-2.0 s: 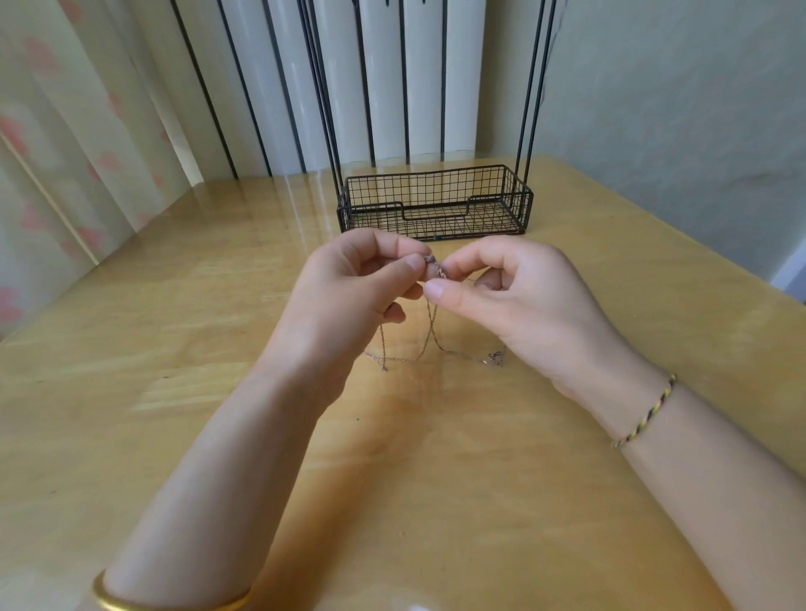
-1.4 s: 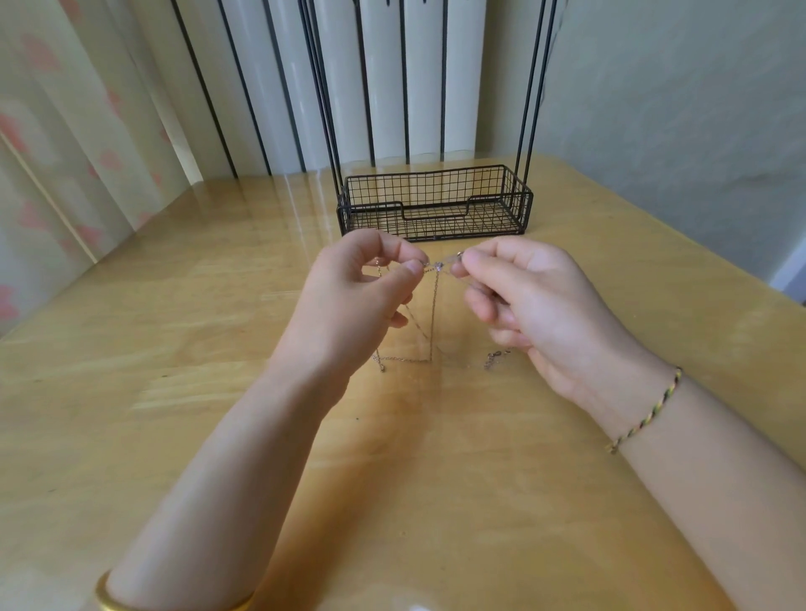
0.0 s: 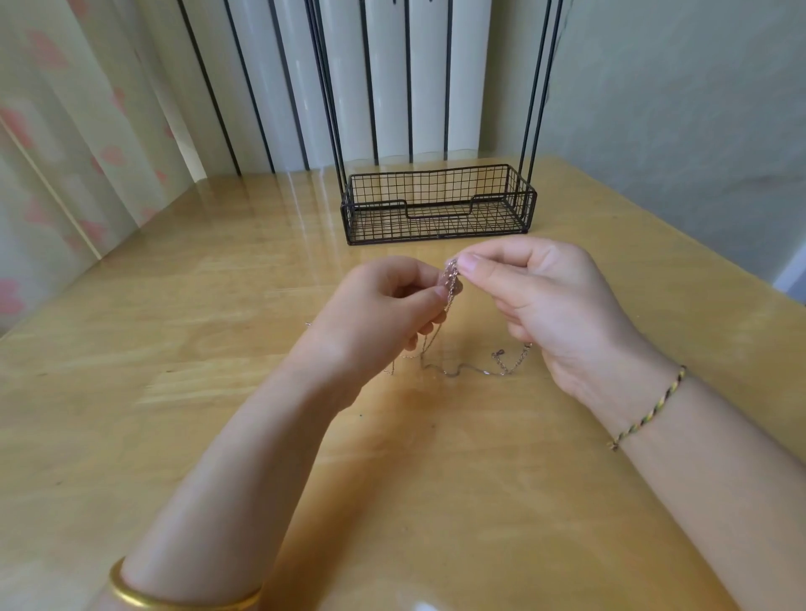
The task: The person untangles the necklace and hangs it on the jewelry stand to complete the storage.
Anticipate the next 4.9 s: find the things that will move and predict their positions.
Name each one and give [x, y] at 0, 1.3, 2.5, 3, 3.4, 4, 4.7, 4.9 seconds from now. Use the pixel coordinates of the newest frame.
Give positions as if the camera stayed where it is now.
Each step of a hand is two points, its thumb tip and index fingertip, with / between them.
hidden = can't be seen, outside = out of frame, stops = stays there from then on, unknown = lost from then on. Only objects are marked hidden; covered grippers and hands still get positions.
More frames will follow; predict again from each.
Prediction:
silver chain necklace with purple pendant: [445, 309] [431, 297] [444, 313] [441, 311] [450, 305] [436, 333] [448, 301] [444, 295]
left hand: [445, 291]/[457, 301] [401, 238]/[407, 243] [441, 291]/[443, 294] [439, 279]/[437, 285] [436, 276]/[442, 278] [438, 287]/[434, 289] [435, 274]/[437, 287] [435, 272]/[439, 281]
right hand: [461, 263]/[447, 267] [448, 274]/[445, 276] [458, 262]/[455, 266] [444, 281]/[446, 282] [451, 273]/[454, 270] [436, 283]/[442, 283] [449, 270]/[451, 270] [445, 272]/[443, 272]

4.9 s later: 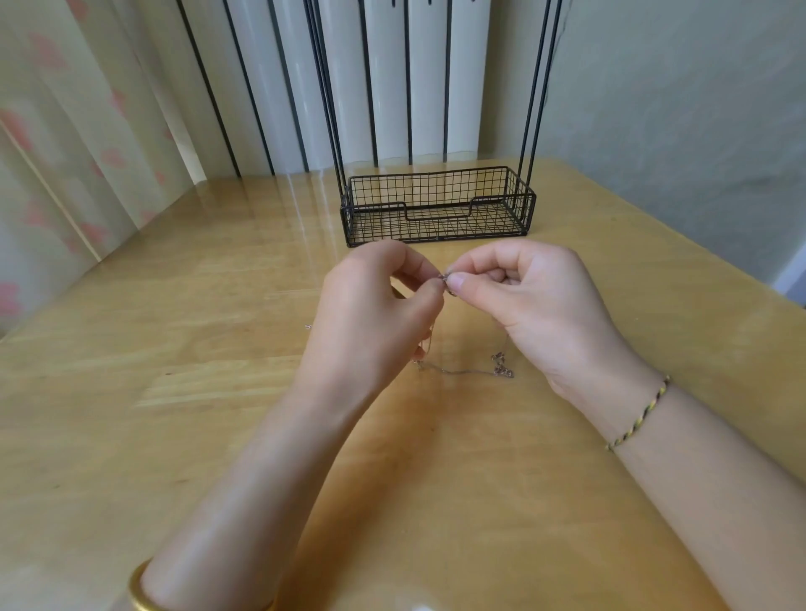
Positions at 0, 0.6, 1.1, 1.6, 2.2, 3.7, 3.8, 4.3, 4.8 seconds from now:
silver chain necklace with purple pendant: [443, 297] [430, 339] [443, 318] [434, 330] [435, 318] stops
left hand: [435, 275]/[438, 284] [437, 290]/[420, 302] [434, 297]/[434, 295] [433, 291]/[435, 296] [438, 295]/[438, 291] [429, 280]/[432, 284] [430, 278]/[433, 285] [436, 282]/[444, 281] [438, 272]/[443, 281]
right hand: [444, 275]/[442, 275] [440, 303]/[438, 304] [448, 285]/[446, 284] [438, 288]/[435, 288] [446, 290]/[446, 289] [442, 275]/[439, 286] [441, 277]/[436, 284] [440, 275]/[422, 247] [455, 268]/[443, 266]

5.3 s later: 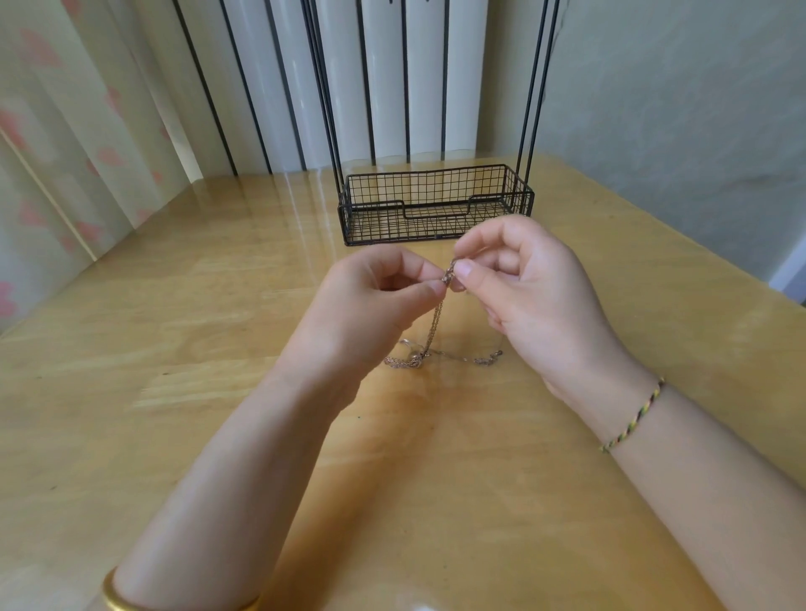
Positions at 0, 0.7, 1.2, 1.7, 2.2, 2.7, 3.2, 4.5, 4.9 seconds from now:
left hand: [445, 286]/[447, 286] [447, 286]/[443, 286] [437, 282]/[437, 279] [433, 279]/[425, 290] [448, 285]/[443, 302] [432, 288]/[425, 284] [447, 284]/[439, 300] [437, 282]/[440, 293] [427, 281]/[433, 284]
right hand: [455, 263]/[456, 253] [438, 269]/[438, 275] [451, 272]/[451, 283] [438, 274]/[438, 295] [449, 274]/[451, 287] [430, 289]/[439, 298] [449, 279]/[450, 289] [440, 276]/[439, 281] [439, 273]/[440, 281]

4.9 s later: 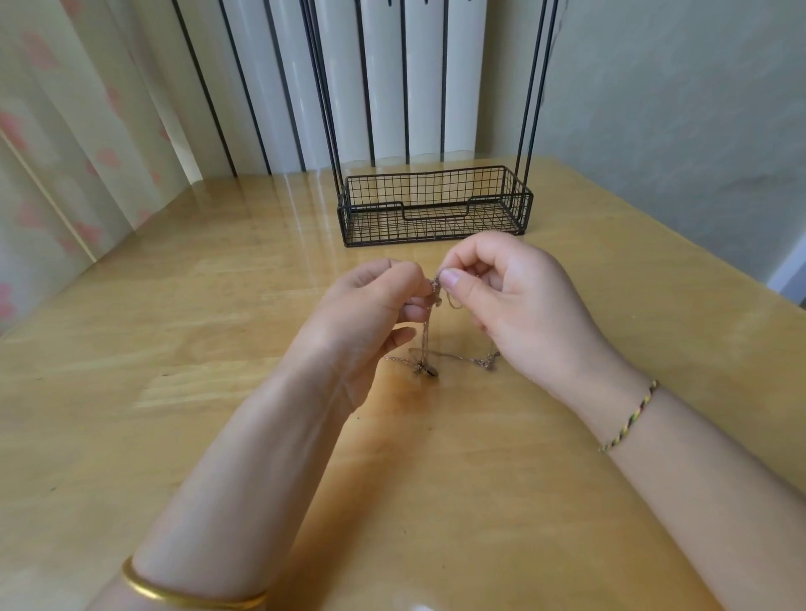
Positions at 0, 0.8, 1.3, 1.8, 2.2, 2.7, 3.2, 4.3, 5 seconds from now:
silver chain necklace with purple pendant: [428, 317] [420, 320] [449, 298] [440, 300] [450, 296] [446, 299] [446, 299] [442, 293] [436, 306]
left hand: [425, 282]/[431, 285] [407, 274]/[411, 274] [445, 284]/[447, 284] [408, 270]/[420, 268] [433, 295]/[456, 291] [437, 286]/[439, 286] [429, 272]/[443, 283] [425, 281]/[429, 289] [415, 272]/[419, 272]
right hand: [437, 274]/[438, 282] [426, 283]/[432, 297] [454, 279]/[458, 279] [445, 283]/[453, 287] [458, 271]/[461, 276] [450, 275]/[452, 278] [449, 281]/[444, 283] [442, 282]/[439, 284] [445, 290]/[435, 279]

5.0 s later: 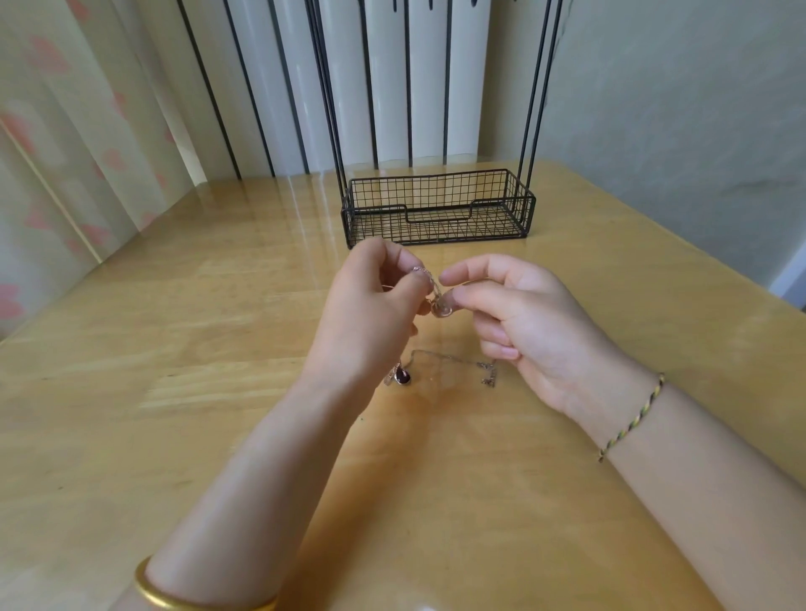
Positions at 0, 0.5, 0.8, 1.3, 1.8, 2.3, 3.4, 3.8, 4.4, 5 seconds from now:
silver chain necklace with purple pendant: [440, 309] [438, 299] [440, 291] [441, 297] [442, 301] [449, 301] [462, 284] [467, 286] [452, 286] [473, 297]
left hand: [419, 275]/[423, 275] [413, 262]/[425, 262] [416, 265]/[423, 263] [425, 265]/[432, 261] [430, 265]/[433, 259] [431, 267]/[435, 263] [450, 278]/[450, 292] [464, 296]/[460, 303] [428, 271]/[424, 266] [480, 306]/[467, 301]
right hand: [449, 293]/[439, 282] [455, 285]/[446, 281] [440, 291]/[436, 281] [442, 301]/[437, 305] [443, 283]/[436, 287] [453, 289]/[448, 294] [470, 279]/[470, 273] [478, 272]/[476, 266] [468, 274]/[470, 275] [480, 276]/[481, 272]

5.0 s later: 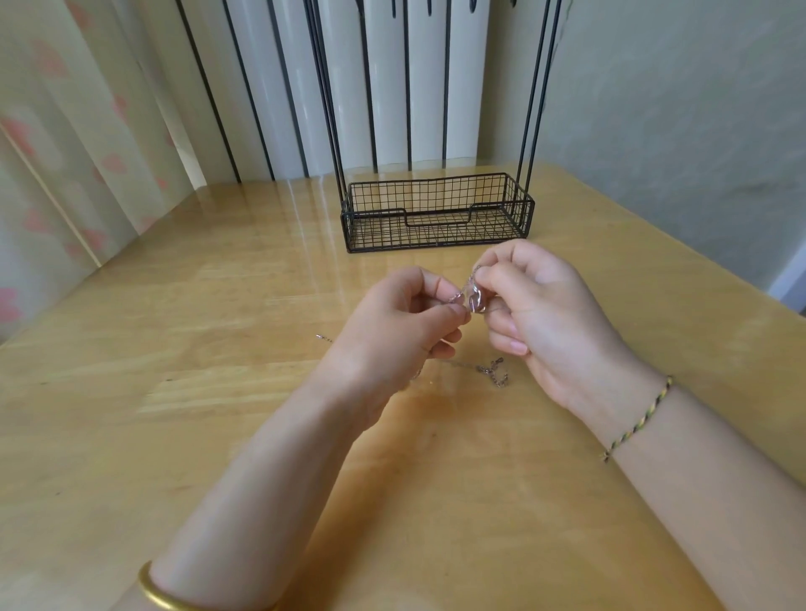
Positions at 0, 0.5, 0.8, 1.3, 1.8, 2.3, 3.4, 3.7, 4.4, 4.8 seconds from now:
silver chain necklace with purple pendant: [472, 301] [467, 301] [455, 301] [453, 299] [438, 290] [451, 293] [453, 304] stops
left hand: [479, 310]/[466, 305] [468, 317]/[455, 311] [448, 308]/[445, 298] [442, 294]/[435, 286] [434, 290]/[429, 279] [450, 303]/[438, 287] [441, 304]/[457, 301] [443, 305]/[462, 311] [447, 305]/[449, 307] [437, 296]/[454, 293]
right hand: [480, 280]/[480, 276] [485, 280]/[481, 275] [472, 282]/[472, 279] [468, 278]/[473, 278] [459, 282]/[461, 285] [468, 276]/[470, 279] [470, 284]/[465, 289] [464, 284]/[464, 289] stops

